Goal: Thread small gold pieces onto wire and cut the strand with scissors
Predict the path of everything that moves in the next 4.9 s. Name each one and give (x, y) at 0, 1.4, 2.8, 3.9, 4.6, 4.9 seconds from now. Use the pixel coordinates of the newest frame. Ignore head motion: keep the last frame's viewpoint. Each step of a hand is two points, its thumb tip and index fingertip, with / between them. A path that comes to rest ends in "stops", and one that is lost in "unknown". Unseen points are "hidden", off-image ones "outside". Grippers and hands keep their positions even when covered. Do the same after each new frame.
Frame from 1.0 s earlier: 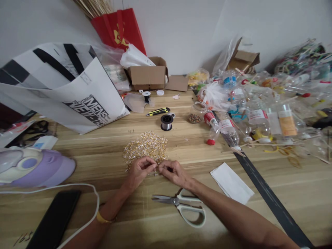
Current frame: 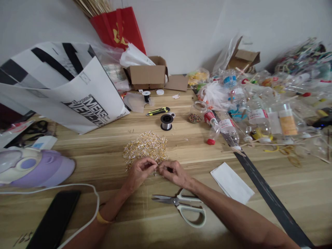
left hand: (158, 166)/(157, 168) (159, 167)/(158, 168) (160, 166)/(159, 169) (157, 166)/(158, 165) (161, 172)/(161, 174) (161, 172)/(160, 174)
right hand: (160, 171)/(160, 176) (159, 170)/(159, 175) (158, 171)/(160, 172) (161, 166)/(163, 169) stops

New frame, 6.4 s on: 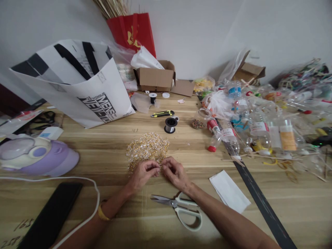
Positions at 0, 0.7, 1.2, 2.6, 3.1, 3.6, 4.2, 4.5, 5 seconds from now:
right hand: (163, 167)/(162, 166) (162, 171)/(160, 172) (163, 170)/(158, 167) (162, 171)/(161, 172) (161, 172)/(160, 174) (160, 172)/(161, 174) (162, 168)/(161, 168) (161, 170)/(159, 170) (162, 169)/(161, 171)

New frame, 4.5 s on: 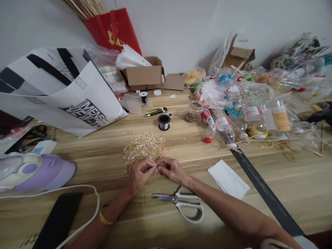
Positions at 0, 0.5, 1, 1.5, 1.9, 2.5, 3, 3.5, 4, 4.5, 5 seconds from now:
right hand: (157, 169)/(156, 169) (158, 167)/(158, 170) (159, 166)/(159, 169) (159, 165)/(159, 170) (160, 164)/(161, 168) (160, 163)/(161, 166) (160, 168)/(157, 170) stops

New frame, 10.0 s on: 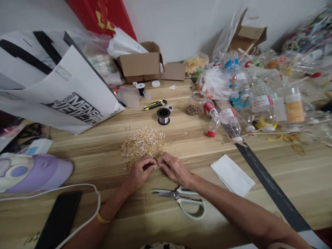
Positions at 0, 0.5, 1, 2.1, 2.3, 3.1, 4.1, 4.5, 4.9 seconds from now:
left hand: (157, 165)/(157, 169) (158, 166)/(158, 168) (157, 165)/(157, 168) (156, 168)/(160, 169) (155, 170)/(160, 170) (156, 165)/(156, 167) (150, 157)/(148, 158) (150, 156)/(148, 158) (156, 161)/(155, 162)

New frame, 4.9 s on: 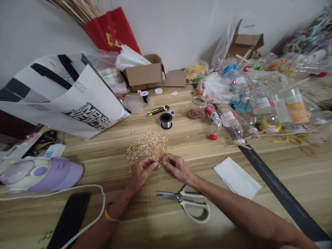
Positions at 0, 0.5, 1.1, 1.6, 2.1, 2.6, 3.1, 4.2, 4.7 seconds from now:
left hand: (159, 163)/(158, 164) (160, 170)/(161, 166) (161, 169)/(161, 170) (161, 166)/(159, 168) (159, 163)/(156, 167) (158, 165)/(157, 168) (156, 165)/(156, 169) (160, 166)/(160, 169) (162, 169)/(162, 170)
right hand: (163, 163)/(165, 167) (163, 162)/(165, 167) (163, 162)/(165, 166) (162, 162)/(165, 164) (161, 170)/(165, 170) (159, 171)/(162, 173) (159, 172)/(163, 174) (157, 172)/(160, 172) (161, 164)/(163, 168)

